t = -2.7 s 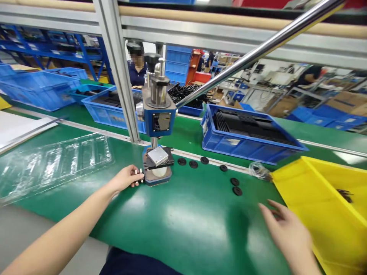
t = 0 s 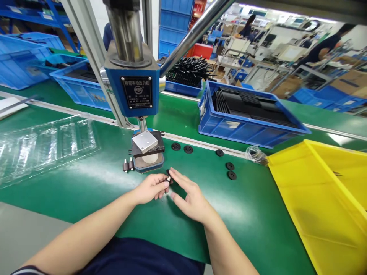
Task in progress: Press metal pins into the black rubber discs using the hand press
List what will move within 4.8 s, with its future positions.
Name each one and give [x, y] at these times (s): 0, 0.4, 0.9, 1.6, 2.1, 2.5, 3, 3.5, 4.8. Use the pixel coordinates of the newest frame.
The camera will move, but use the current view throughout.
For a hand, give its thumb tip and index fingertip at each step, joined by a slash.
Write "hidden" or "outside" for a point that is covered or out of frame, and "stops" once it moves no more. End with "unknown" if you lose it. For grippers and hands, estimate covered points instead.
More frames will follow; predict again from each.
metal pin with dark sleeve: [167, 181] [169, 180] [167, 179] [165, 177] [165, 177] [166, 180] [161, 182] [161, 184] [160, 185]
black rubber disc: [231, 175] [231, 175] [217, 174] [196, 172] [191, 172] [188, 173] [183, 174] [172, 182] [168, 183]
left hand: [171, 183]/[170, 186] [173, 181]/[169, 187] [173, 185]/[170, 183] [172, 183]/[168, 181] [171, 182]/[169, 180] [171, 185]/[170, 182] [173, 185]/[173, 183] [172, 186]/[174, 180] [165, 186]/[171, 181]
right hand: [174, 195]/[168, 172] [176, 189]/[171, 172] [214, 171]/[223, 165] [199, 168]/[197, 165] [187, 174]/[190, 166] [184, 175]/[188, 167] [179, 178]/[183, 169] [171, 189]/[172, 177] [167, 188]/[170, 176]

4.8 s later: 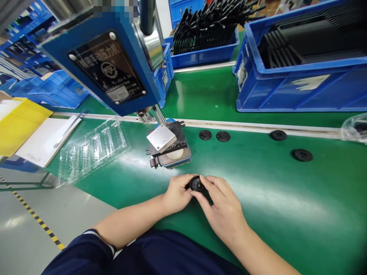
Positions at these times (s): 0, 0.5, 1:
metal pin with dark sleeve: [189, 186] [187, 188] [181, 197]
black rubber disc: [196, 184] [195, 187] [194, 201]
black rubber disc: [198, 185] [198, 189] [203, 203]
left hand: [196, 187]/[202, 181] [200, 189]/[205, 182] [193, 219]/[184, 191]
right hand: [196, 190]/[199, 178] [208, 193]/[208, 176] [222, 161]/[225, 161]

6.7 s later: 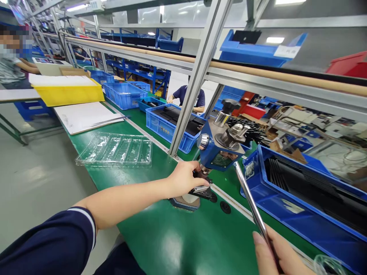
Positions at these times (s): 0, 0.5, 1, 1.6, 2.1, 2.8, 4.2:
metal pin with dark sleeve: [198, 173] [197, 174] [208, 244] [198, 235] [199, 239] [196, 234] [193, 246]
black rubber disc: [204, 173] [201, 175] [210, 247] [199, 234] [199, 237] [199, 238] [191, 244]
black rubber disc: [206, 170] [204, 173] [214, 250] [201, 236] [202, 240] [202, 241] [193, 246]
press lever with red knob: hidden [249, 214] [361, 138] stops
left hand: [210, 184]/[204, 177] [210, 183]/[199, 176] [210, 240]/[210, 234] [197, 230]/[198, 229] [198, 233]/[198, 231] [198, 234]/[199, 231] [196, 236]/[199, 244]

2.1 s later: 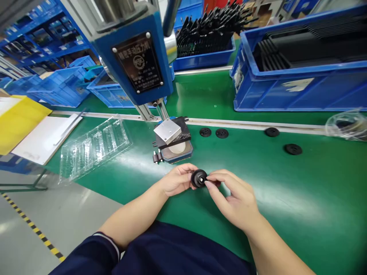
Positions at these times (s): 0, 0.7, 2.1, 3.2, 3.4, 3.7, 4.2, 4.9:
metal pin with dark sleeve: [198, 180] [195, 177] [191, 190] hidden hidden hidden hidden hidden
metal pin with dark sleeve: [155, 157] [155, 157] [155, 157] [155, 157] [155, 157] [154, 158] [152, 162] [202, 170]
black rubber disc: [197, 178] [199, 178] [189, 189] hidden hidden hidden hidden hidden
black rubber disc: [201, 179] [203, 178] [191, 190] hidden hidden hidden hidden hidden
black rubber disc: [221, 133] [221, 133] [221, 133] [221, 133] [221, 133] [222, 135] [227, 162] [212, 159]
left hand: [195, 175]/[198, 172] [195, 176]/[199, 171] [191, 180]/[199, 183] [157, 154]/[157, 156] [162, 159]/[157, 159] [161, 159]/[158, 158] [161, 161]/[159, 163] [209, 174]/[205, 175]
right hand: [210, 184]/[208, 180] [210, 180]/[208, 182] [188, 204]/[194, 176] unknown

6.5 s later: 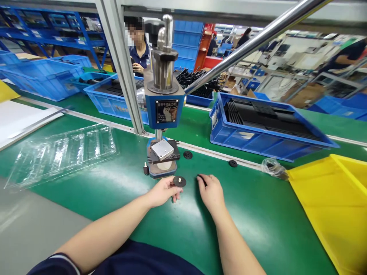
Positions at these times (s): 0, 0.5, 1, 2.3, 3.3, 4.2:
metal pin with dark sleeve: [178, 182] [179, 185] [178, 185] [177, 187] [174, 189] [179, 187]
black rubber disc: [179, 181] [180, 184] [180, 184] [182, 187] [180, 189] [184, 186]
black rubber disc: [201, 180] [200, 179] [199, 181] [184, 191] [182, 193] [186, 189]
left hand: [184, 189]/[181, 187] [185, 191]/[182, 190] [185, 193]/[182, 190] [183, 193]/[187, 189] [179, 194]/[186, 196] [185, 197]/[184, 189]
right hand: [200, 177]/[198, 175] [196, 179]/[200, 174] [194, 183]/[199, 177] [183, 197]/[182, 185] [182, 197]/[182, 185] [184, 194]/[185, 183]

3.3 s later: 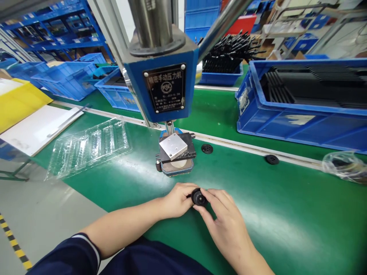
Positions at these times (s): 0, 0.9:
black rubber disc: [200, 199] [206, 194]
left hand: [196, 198]/[205, 201] [204, 203]/[203, 192]

